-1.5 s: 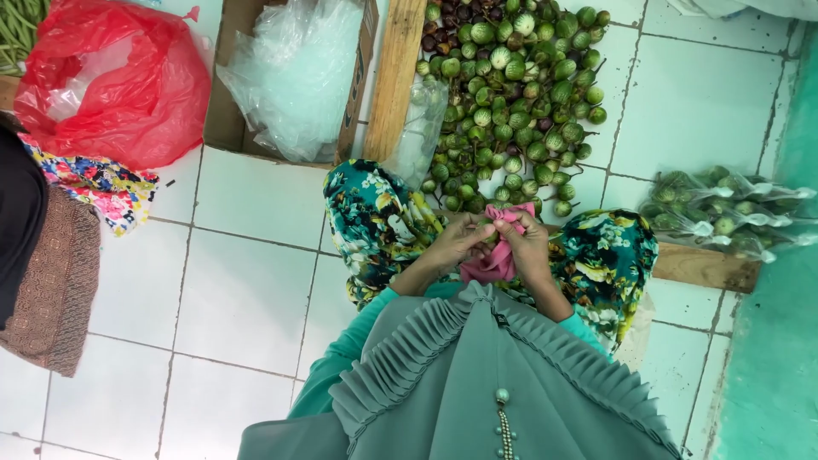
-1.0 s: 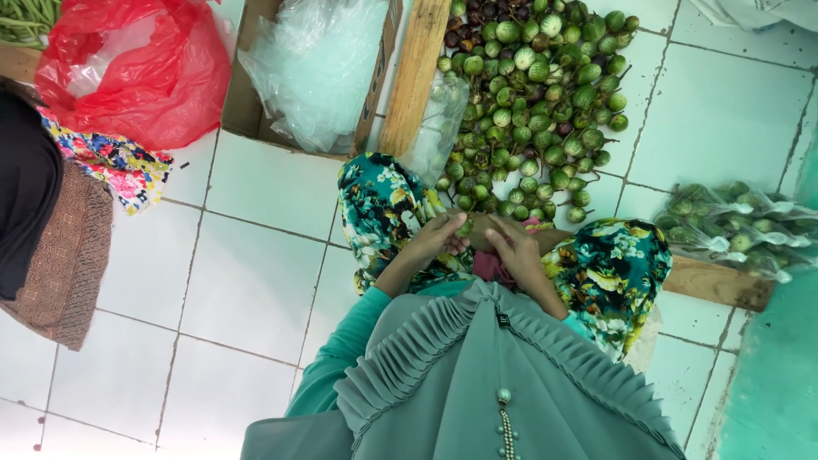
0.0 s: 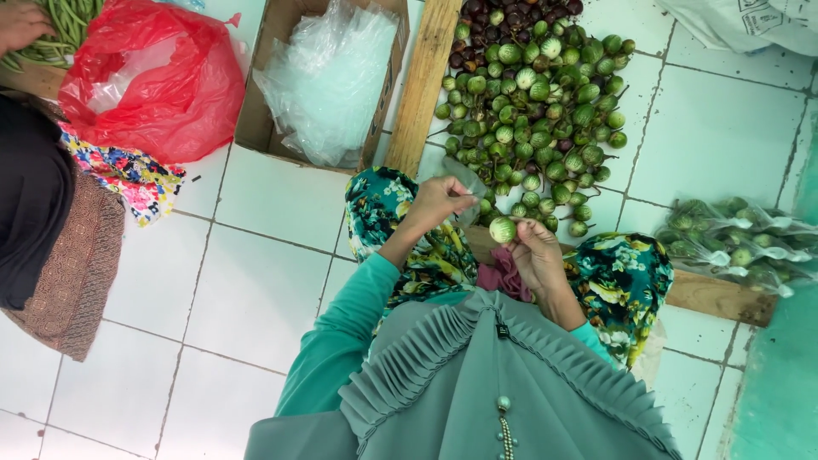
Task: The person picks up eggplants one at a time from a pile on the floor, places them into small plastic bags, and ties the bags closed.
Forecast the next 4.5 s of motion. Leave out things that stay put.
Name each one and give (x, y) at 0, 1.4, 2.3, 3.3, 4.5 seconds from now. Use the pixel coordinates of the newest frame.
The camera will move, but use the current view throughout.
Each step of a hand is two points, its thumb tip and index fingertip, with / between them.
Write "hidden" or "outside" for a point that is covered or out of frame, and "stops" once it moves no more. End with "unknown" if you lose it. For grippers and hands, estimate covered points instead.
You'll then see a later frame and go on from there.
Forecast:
pink cloth: (502, 275) (502, 275) (502, 272) (630, 266) (518, 260)
small clear plastic bag: (464, 189) (480, 202) (466, 169) (413, 137) (413, 137)
left hand: (474, 200)/(467, 197) (477, 188)/(485, 171) (463, 160)/(466, 149) (549, 202)/(566, 190) (499, 223)/(506, 225)
right hand: (522, 224)/(513, 220) (489, 219)/(493, 201) (512, 265)/(505, 249) (622, 241)/(627, 222) (510, 233)/(513, 221)

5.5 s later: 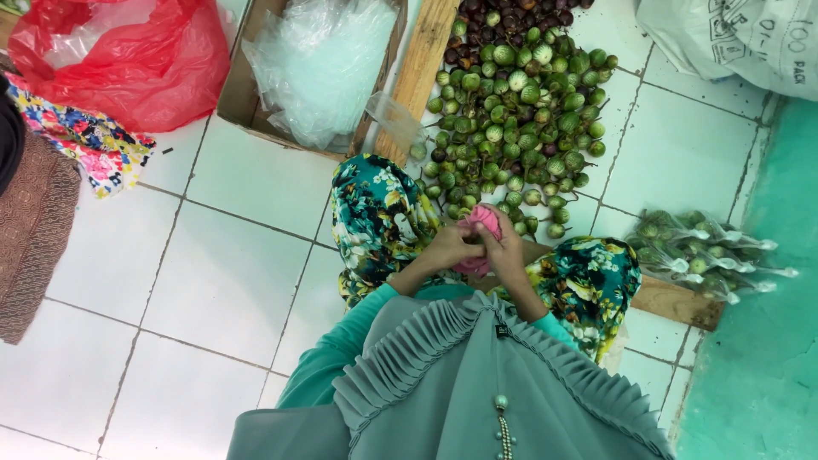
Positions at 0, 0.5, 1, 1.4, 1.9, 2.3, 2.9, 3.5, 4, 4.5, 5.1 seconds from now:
pink cloth: (481, 235) (506, 235) (480, 263) (478, 261) (478, 261) (478, 261) (478, 261) (487, 267) (613, 253) (642, 259) (635, 260)
small clear plastic bag: (399, 125) (399, 125) (399, 125) (399, 125) (395, 130) (401, 136) (407, 140) (419, 124) (441, 121) stops
small round green eggplant: (473, 239) (472, 238) (436, 240) (428, 220) (400, 117) (400, 111) hidden hidden hidden hidden hidden
left hand: (494, 246)/(480, 252) (480, 242)/(470, 233) (445, 247)/(443, 236) (436, 228)/(436, 210) (379, 132)/(377, 121) (390, 127)/(387, 124) (393, 129)/(392, 129) (470, 144)/(477, 136) (544, 210)/(551, 208) (556, 220)/(577, 214) (546, 232)/(560, 229)
right hand: (479, 222)/(484, 202) (530, 208)/(529, 197) (472, 251)/(495, 234) (445, 196)/(437, 200) (431, 101)/(421, 100) (397, 95)/(400, 94) (466, 125)/(460, 122) (485, 263)/(482, 244) (625, 254)/(649, 249) (673, 259)/(676, 260) (659, 257)/(673, 259)

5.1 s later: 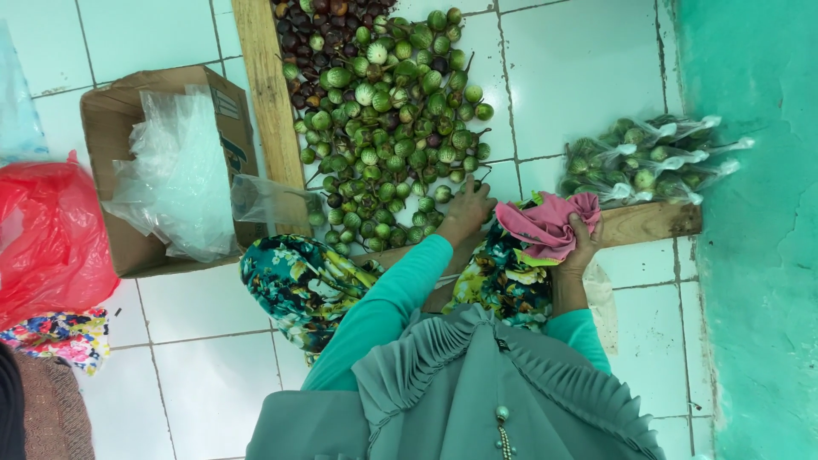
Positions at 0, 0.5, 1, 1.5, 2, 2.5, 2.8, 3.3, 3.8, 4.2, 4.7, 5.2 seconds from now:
pink cloth: (547, 225) (543, 219) (541, 224) (544, 225) (465, 228) (444, 262) (443, 265) (443, 265) (443, 271) (369, 276) (416, 241) (393, 257)
small round green eggplant: hidden hidden hidden hidden (435, 223) (381, 228) (373, 240) (368, 243) (375, 240) (378, 250) (381, 263) hidden
small green eggplant with stem: hidden hidden hidden (476, 205) (476, 205) (476, 205) (459, 194) (439, 179) hidden hidden hidden hidden
left hand: (474, 216)/(485, 207) (431, 210)/(432, 194) (457, 183)/(462, 166) (449, 192)/(446, 187) (438, 231)/(440, 213) (379, 222)/(381, 225) (370, 238)/(377, 240) (362, 242)/(374, 233) (384, 255)/(384, 230) (384, 262)/(388, 239) (370, 277)/(375, 261) (372, 265)/(380, 264)
right hand: (572, 209)/(590, 202) (591, 210)/(587, 194) (567, 212)/(584, 202) (569, 206)/(584, 201) (461, 222)/(457, 196) (428, 218)/(425, 217) (497, 188)/(499, 183) (448, 181)/(443, 161) (449, 262)/(434, 253) (373, 281)/(354, 259) (420, 233)/(412, 217) (386, 254)/(386, 253)

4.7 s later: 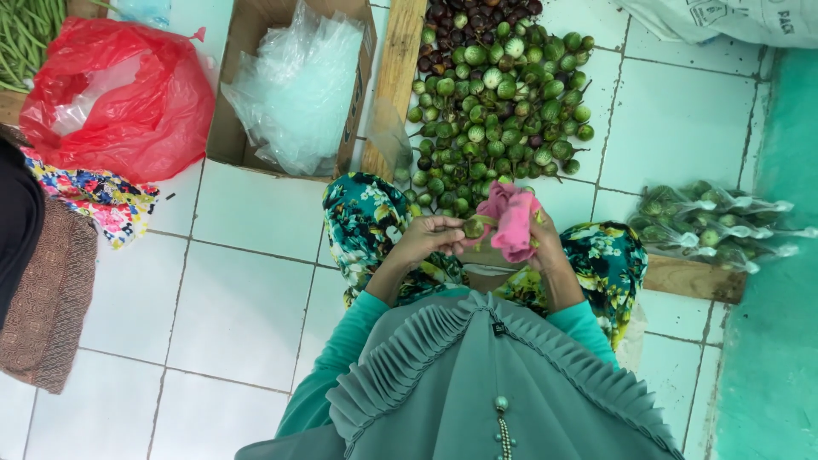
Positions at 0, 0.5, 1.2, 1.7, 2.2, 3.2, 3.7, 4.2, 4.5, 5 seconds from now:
pink cloth: (510, 218) (479, 228) (472, 230) (474, 251) stops
small clear plastic bag: (390, 141) (390, 141) (390, 141) (390, 141) (390, 152) (404, 155) (409, 133) (444, 146) (434, 156) (435, 185)
small round green eggplant: (473, 227) hidden hidden (407, 178) (381, 113) hidden hidden hidden hidden hidden
left hand: (461, 235)/(464, 225) (458, 228)/(462, 231) (439, 222)/(439, 233) (415, 177)/(406, 183) (382, 146)/(376, 130) (399, 149)/(397, 150) (394, 150)/(356, 90) (481, 190)/(487, 167) (447, 170)/(461, 192) (443, 214)/(444, 226)
right hand: (525, 209)/(517, 194) (484, 219)/(482, 220) (457, 230)/(467, 221) (410, 176)/(406, 169) (382, 101)/(385, 99) (411, 156)/(416, 153) (405, 136)/(421, 139) (397, 131)/(411, 131) (428, 130)/(426, 55) (430, 132)/(437, 143)

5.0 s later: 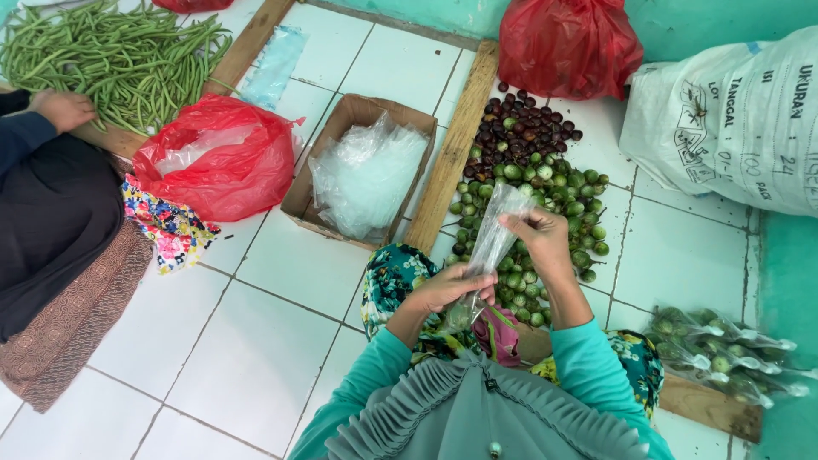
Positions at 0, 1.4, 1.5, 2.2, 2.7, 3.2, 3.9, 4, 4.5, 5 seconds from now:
small clear plastic bag: (487, 256) (474, 291) (474, 289) (486, 297) (476, 295) (479, 297) (480, 294) (482, 294) (477, 304) (480, 306)
left hand: (493, 279)/(493, 290) (479, 300)/(482, 317) (480, 299)/(483, 317) (483, 295)/(482, 321) (476, 296)/(482, 310) (478, 301)/(481, 316) (481, 294)/(479, 313) (483, 294)/(481, 314) (480, 300)/(481, 317) (483, 307)/(485, 327)
right hand: (497, 210)/(501, 220) (496, 251)/(500, 250) (486, 270)/(486, 257) (512, 255)/(507, 248) (489, 272)/(490, 280) (499, 272)/(497, 261) (488, 280)/(491, 295) (493, 276)/(495, 292) (481, 293)/(479, 298) (521, 261)/(514, 262)

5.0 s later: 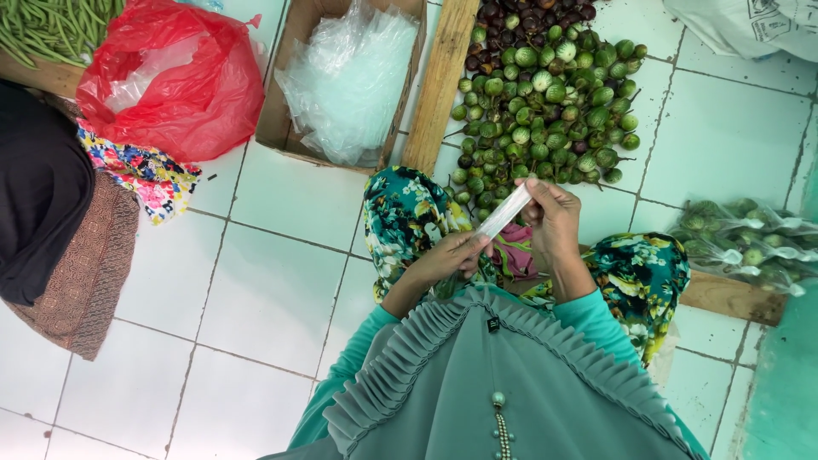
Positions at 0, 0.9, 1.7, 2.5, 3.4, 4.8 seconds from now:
small clear plastic bag: (482, 235) (485, 236) (482, 233) (475, 233) (459, 228) (430, 236)
left hand: (485, 237)/(488, 258) (485, 235)/(497, 250) (488, 235)/(486, 255) (479, 230)/(481, 228) (465, 225)/(472, 239) (438, 232)/(441, 191)
right hand: (529, 179)/(520, 181) (511, 198)/(512, 189) (506, 196)/(506, 199) (498, 204)/(497, 200) (499, 259)/(497, 257) (435, 206)/(439, 218)

